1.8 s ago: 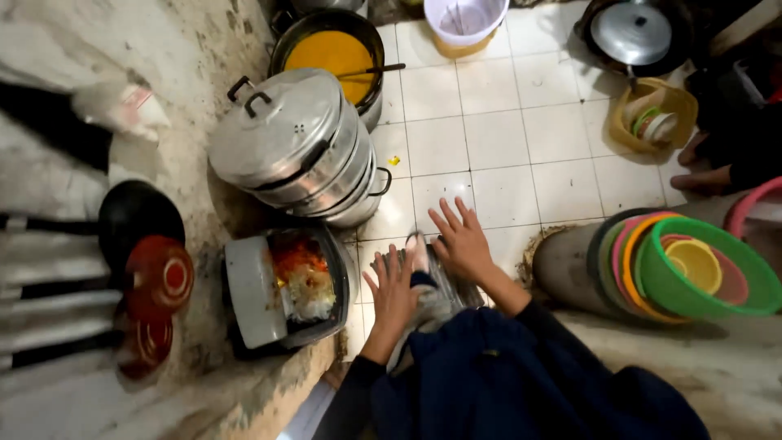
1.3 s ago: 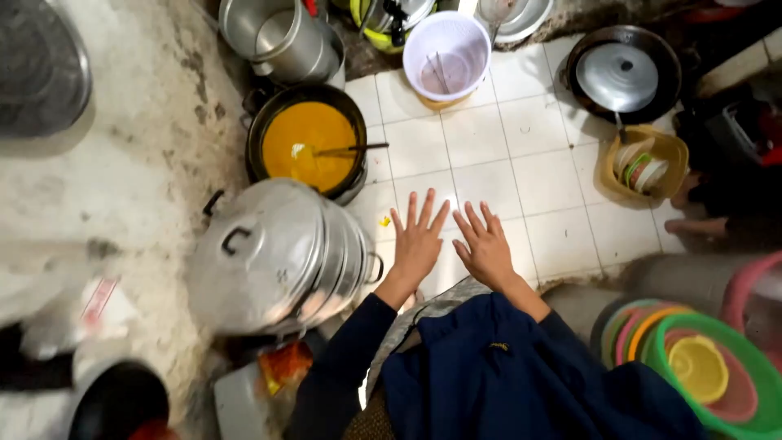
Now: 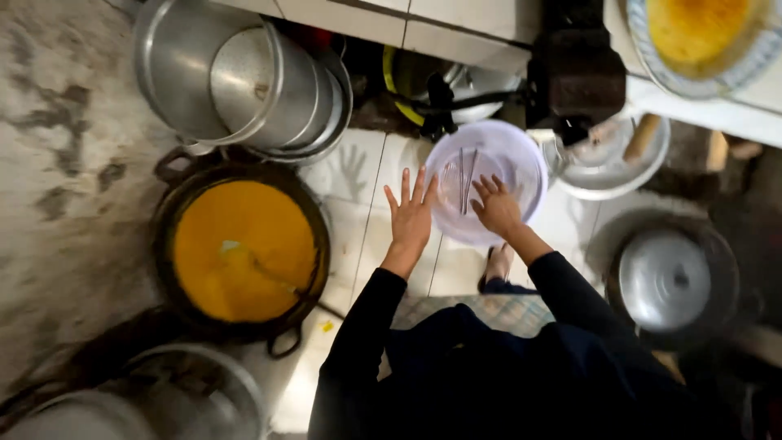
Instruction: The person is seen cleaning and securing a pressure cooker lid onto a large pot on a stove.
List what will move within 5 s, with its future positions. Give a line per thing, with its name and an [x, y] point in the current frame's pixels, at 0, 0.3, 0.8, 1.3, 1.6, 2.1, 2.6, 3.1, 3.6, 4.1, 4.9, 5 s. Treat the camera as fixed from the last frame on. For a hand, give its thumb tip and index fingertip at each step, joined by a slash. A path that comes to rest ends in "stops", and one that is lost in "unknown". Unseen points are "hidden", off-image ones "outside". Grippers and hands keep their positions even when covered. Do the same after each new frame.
pressure cooker lid with two black side handles: [479, 90] [479, 90] [468, 83] [461, 77] [462, 58] [465, 52] [458, 54] [451, 62] [453, 65] [457, 70] [450, 72] [450, 75]
pressure cooker lid with crossbar and black knob: hidden hidden hidden hidden [495, 97] [495, 97] [495, 97] [479, 99] [482, 103] [480, 105] [473, 100] [469, 99]
pressure cooker lid with long black handle: hidden hidden [443, 84] [439, 84] [433, 63] [439, 60] [434, 62] [428, 70] [431, 76] stops
left hand: [425, 203]/[435, 174] [434, 161]/[448, 133] [431, 125]/[435, 113] [453, 111]/[454, 95] [453, 84]/[461, 66] [454, 89]/[464, 72] [449, 88]/[459, 70] [440, 87]/[451, 72] [442, 90]/[454, 73] stops
right hand: [469, 201]/[472, 180] [486, 124]/[500, 109] [488, 89]/[509, 71] [477, 73]/[481, 68] [468, 77]/[474, 58] [434, 99]/[435, 88] [435, 93]/[437, 79] [445, 96]/[452, 85] [451, 102]/[460, 94] [452, 106]/[459, 97] [444, 99]/[452, 79] [443, 96]/[451, 82]

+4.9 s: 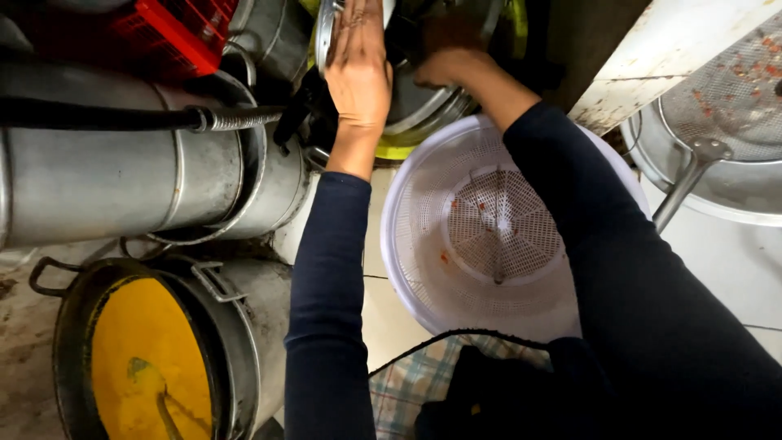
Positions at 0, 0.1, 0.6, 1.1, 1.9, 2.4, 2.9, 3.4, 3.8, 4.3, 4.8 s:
pressure cooker lid with two black side handles: [381, 15] [384, 19] [377, 25] [382, 21] [388, 14] [417, 34] [428, 29] [421, 37] [431, 45] [463, 92] [605, 162]
pressure cooker lid with crossbar and black knob: [442, 55] [437, 55] [431, 70] [433, 78] [446, 64] [441, 82] [395, 150] stops
pressure cooker lid with long black handle: [325, 34] [327, 39] [322, 42] [323, 40] [336, 34] [348, 58] [373, 30] [365, 42] [362, 44] [359, 56] [369, 77]
left hand: [377, 48]/outside [375, 50]/outside [372, 54]/[363, 8] [364, 52]/[361, 30] [375, 48]/outside [408, 93]/[397, 45] [355, 133]/[342, 124] [354, 143]/[348, 138] [349, 143]/[345, 138] [347, 140]/[346, 141] [364, 128]/[363, 131]
right hand: [418, 80]/[426, 39] [414, 74]/[430, 46] [423, 94]/[423, 65] [416, 78]/[426, 70] [428, 75]/[456, 62] [433, 97]/[439, 54] [422, 41]/[429, 32] [428, 64]/[428, 55] [465, 64]/[463, 48] [544, 116]/[530, 90] outside

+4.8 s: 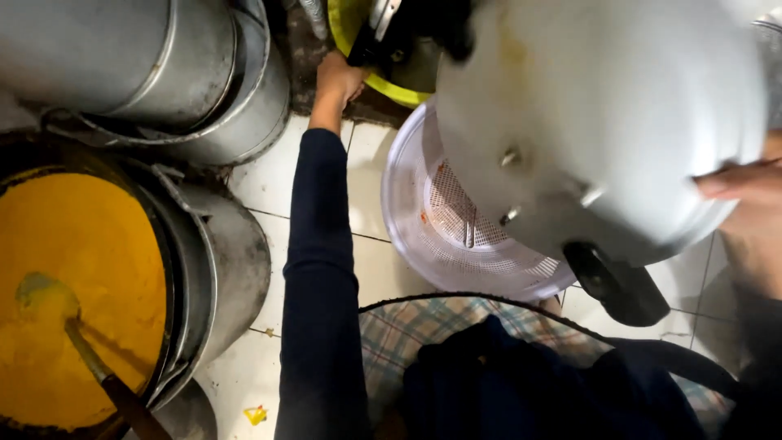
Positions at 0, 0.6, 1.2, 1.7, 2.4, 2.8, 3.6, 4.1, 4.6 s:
pressure cooker lid with two black side handles: [599, 128] [490, 212] [496, 223] stops
pressure cooker lid with crossbar and black knob: [491, 28] [491, 28] [491, 28] [463, 7] [473, 10] [475, 7] outside outside [613, 15]
pressure cooker lid with long black handle: [384, 17] [401, 23] [404, 4] outside outside outside outside outside [415, 62]
left hand: [365, 70]/[362, 74] [368, 83]/[350, 64] [372, 83]/[352, 59] [356, 64]/[351, 40] [362, 74]/[349, 37] [357, 65]/[338, 26] [363, 92]/[353, 63] [364, 88]/[346, 60] [393, 99]/[370, 75]
right hand: [742, 203]/[732, 184] [554, 272]/[554, 265] [478, 120]/[475, 105] [436, 71]/[447, 53] [445, 61]/[467, 39] [448, 55]/[470, 31] [506, 42]/outside [530, 82]/[553, 19] [564, 128]/[579, 53]

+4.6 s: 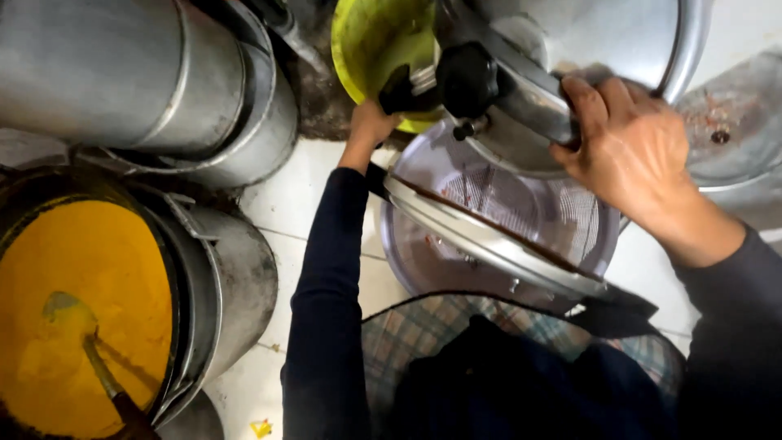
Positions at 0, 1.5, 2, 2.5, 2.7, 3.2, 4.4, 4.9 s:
pressure cooker lid with two black side handles: [495, 241] [444, 274] outside hidden hidden hidden hidden hidden
pressure cooker lid with crossbar and black knob: [562, 73] [564, 44] [640, 94] hidden hidden hidden hidden hidden
pressure cooker lid with long black handle: [423, 81] [470, 62] [470, 62] [470, 62] [470, 62] hidden hidden hidden
left hand: [401, 117]/[379, 95] [456, 348]/[458, 311] outside unknown
right hand: [558, 152]/[568, 82] [614, 139]/[588, 93] [683, 237]/[628, 123] unknown

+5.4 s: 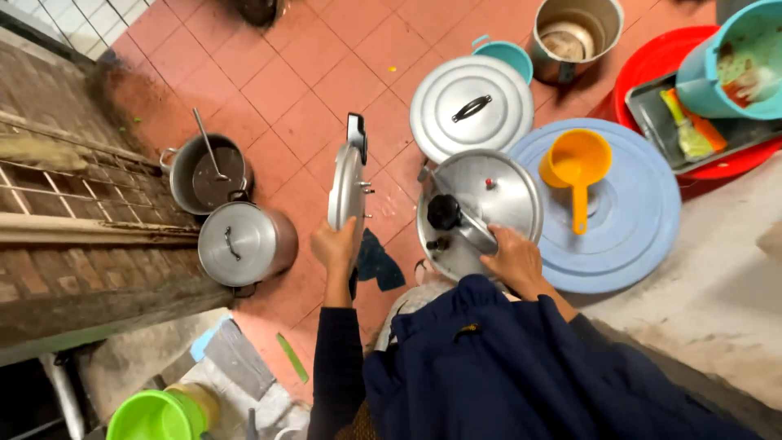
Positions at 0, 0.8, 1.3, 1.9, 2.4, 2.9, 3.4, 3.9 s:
pressure cooker lid with two black side handles: [347, 202] [294, 67] outside outside outside outside outside outside
pressure cooker lid with crossbar and black knob: [479, 214] [444, 56] [433, 3] outside outside outside outside outside
left hand: [353, 219]/[335, 224] [294, 79]/[281, 83] outside outside outside outside outside outside
right hand: [488, 258]/[492, 230] [437, 91]/[449, 70] [416, 25]/[437, 13] outside outside outside outside outside

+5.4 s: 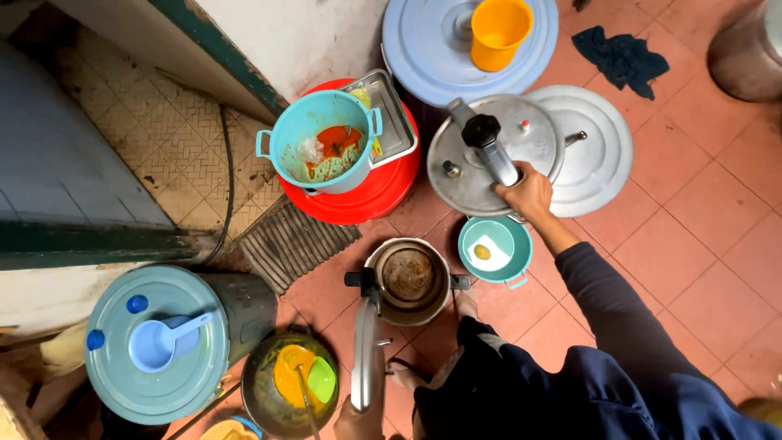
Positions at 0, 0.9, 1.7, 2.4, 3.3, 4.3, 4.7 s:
pressure cooker lid with two black side handles: [365, 354] [385, 317] [387, 311] [386, 286] [372, 297] [247, 292] [183, 296]
pressure cooker lid with crossbar and black knob: [495, 154] [492, 67] [467, 48] [460, 37] [418, 89] hidden hidden
orange plastic water dipper: [500, 31] [500, 31] [493, 12] hidden hidden hidden hidden
blue plastic water dipper: [156, 345] [156, 345] [156, 345] [156, 345] [156, 345] [162, 345] [152, 371]
left hand: [378, 380]/[367, 386] [395, 357]/[385, 360] [396, 349]/[386, 354] [399, 321]/[388, 330] [377, 325]/[366, 321] [211, 308]/[215, 308] [204, 344]/[208, 345]
right hand: [497, 189]/[514, 167] [500, 112]/[511, 93] [478, 93]/[490, 77] [479, 72]/[492, 56] [390, 281]/[359, 271] [277, 309]/[284, 296] [207, 298]/[215, 288]

